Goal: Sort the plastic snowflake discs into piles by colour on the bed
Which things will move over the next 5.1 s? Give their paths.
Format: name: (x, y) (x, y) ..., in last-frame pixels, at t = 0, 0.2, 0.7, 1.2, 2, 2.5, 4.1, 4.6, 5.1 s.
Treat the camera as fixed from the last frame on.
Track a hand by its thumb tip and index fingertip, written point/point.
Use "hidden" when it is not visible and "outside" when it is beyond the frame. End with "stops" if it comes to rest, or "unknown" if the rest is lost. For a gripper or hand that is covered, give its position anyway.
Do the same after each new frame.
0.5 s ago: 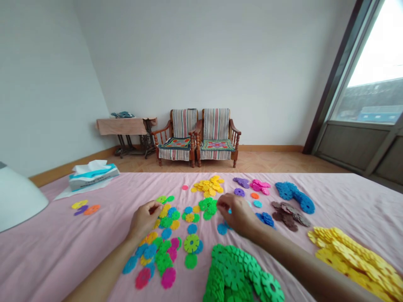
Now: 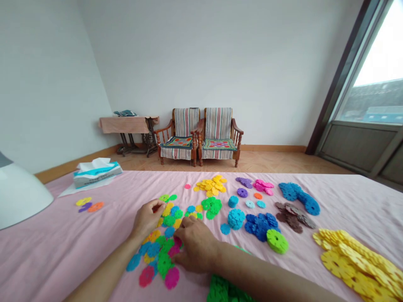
magenta snowflake disc: (174, 251) (176, 251) (204, 226) (267, 184) hidden hidden hidden hidden hidden
left hand: (166, 206)/(166, 208) (166, 206)/(166, 208) (166, 205)/(166, 208) (166, 206)/(166, 207) (166, 205)/(166, 208) (166, 202)/(166, 206) (158, 200)/(157, 204) (167, 224)/(167, 210) (184, 293)/(194, 253)
right hand: (173, 260)/(177, 245) (174, 261)/(175, 245) (208, 226)/(206, 225) (265, 180)/(267, 179) (270, 178)/(273, 178) (203, 244)/(196, 246) unknown

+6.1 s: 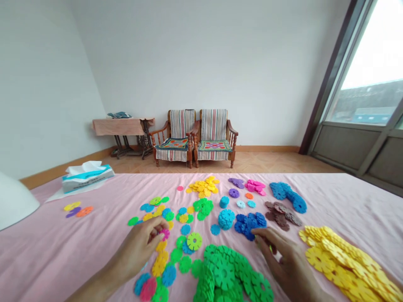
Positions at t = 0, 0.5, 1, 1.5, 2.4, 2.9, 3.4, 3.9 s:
magenta snowflake disc: (165, 234) (180, 238) (177, 240) (189, 240) (234, 193) (257, 185) hidden hidden
magenta snowflake disc: hidden hidden (133, 237) (145, 228) (152, 238) (151, 238) (152, 236) (155, 235)
lime green snowflake disc: (141, 229) (141, 229) (139, 231) (152, 229) (172, 224) stops
left hand: (165, 236)/(169, 236) (159, 221)/(162, 221) (130, 241)/(130, 234) (148, 231)/(146, 229) (164, 227)/(161, 230) (151, 241)/(154, 237) (152, 241)/(155, 242) (151, 235)/(156, 238)
right hand: (259, 241)/(252, 236) (228, 242)/(220, 243) (178, 247)/(176, 245) (190, 247)/(183, 235) (237, 195)/(238, 199) (256, 184)/(260, 183) (256, 195)/(255, 194) (250, 204)/(248, 202)

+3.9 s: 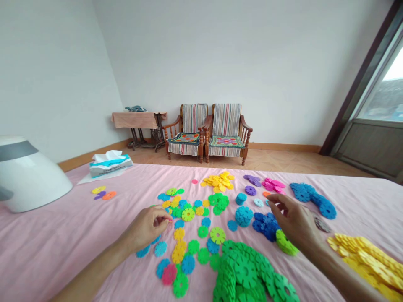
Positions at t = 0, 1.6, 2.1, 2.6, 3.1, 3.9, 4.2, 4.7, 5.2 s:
magenta snowflake disc: (171, 222) (277, 197) (277, 194) hidden hidden hidden hidden hidden hidden
magenta snowflake disc: hidden hidden (171, 195) (171, 195) (176, 193) (179, 191) (177, 192) (193, 192) (250, 222)
left hand: (168, 222)/(173, 226) (184, 203)/(182, 203) (168, 194)/(167, 194) (169, 197)/(174, 194) (172, 196)/(176, 192) (173, 196)/(177, 194) (176, 193)/(177, 196) (185, 191)/(183, 198) (229, 220)/(228, 224)
right hand: (270, 203)/(267, 200) (278, 181)/(282, 183) (283, 198)/(275, 199) (288, 230)/(276, 227) (285, 232)/(274, 228) (289, 231)/(275, 226) (287, 232)/(275, 229) (278, 229)/(266, 224) (248, 221)/(245, 227)

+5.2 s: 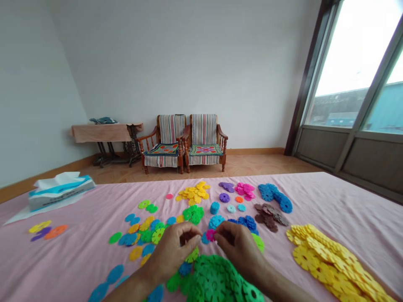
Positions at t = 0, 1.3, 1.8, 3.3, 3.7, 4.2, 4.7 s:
coral pink round disc: outside outside outside outside (157, 221) (168, 206) (168, 201)
left hand: (200, 235)/(201, 239) (169, 197)/(170, 199) (171, 201)/(171, 198) outside (158, 228)/(160, 223) (168, 211)/(170, 207) (168, 205)/(167, 203)
right hand: (219, 232)/(217, 239) (260, 231)/(258, 227) (261, 234)/(259, 234) (261, 237)/(257, 233) (260, 238)/(257, 233) (259, 238)/(256, 235) (259, 239)/(256, 239)

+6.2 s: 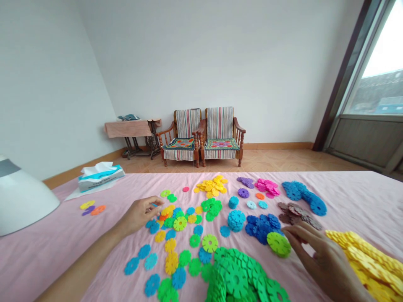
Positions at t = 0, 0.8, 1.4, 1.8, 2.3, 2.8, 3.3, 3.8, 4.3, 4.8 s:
purple snowflake disc: hidden hidden (159, 219) (172, 235) (194, 215) (235, 181) (241, 184) hidden hidden hidden
orange snowflake disc: (163, 218) (163, 218) (163, 218) (163, 218) (163, 218) (163, 218) (163, 218) (163, 218) (165, 224) (163, 227)
left hand: (162, 209)/(163, 208) (155, 227)/(158, 225) (164, 221)/(165, 223) (173, 233)/(175, 235) (194, 212)/(192, 213) (235, 176)/(232, 174) (213, 185)/(214, 184) (173, 205)/(177, 205) (167, 218)/(172, 217) (165, 230)/(165, 228)
right hand: (286, 238)/(281, 233) (285, 238)/(280, 232) (285, 235)/(280, 235) (284, 236)/(280, 233) (284, 235)/(281, 239) (284, 235)/(281, 241) (284, 236)/(281, 242) (284, 235)/(278, 234) (283, 237)/(278, 235) (282, 237)/(278, 238)

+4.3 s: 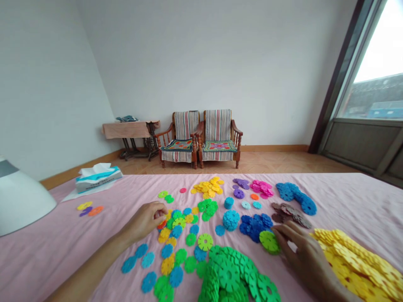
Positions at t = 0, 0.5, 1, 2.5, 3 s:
orange snowflake disc: (162, 224) (160, 227) (209, 226) (258, 191) (253, 195)
left hand: (165, 218)/(169, 218) (162, 230)/(162, 228) (211, 225)/(206, 223) (158, 188)/(158, 187) (156, 192)/(156, 192)
right hand: (275, 235)/(270, 234) (274, 235)/(271, 236) (274, 234)/(268, 231) (254, 192)/(256, 191) (251, 195)/(253, 192)

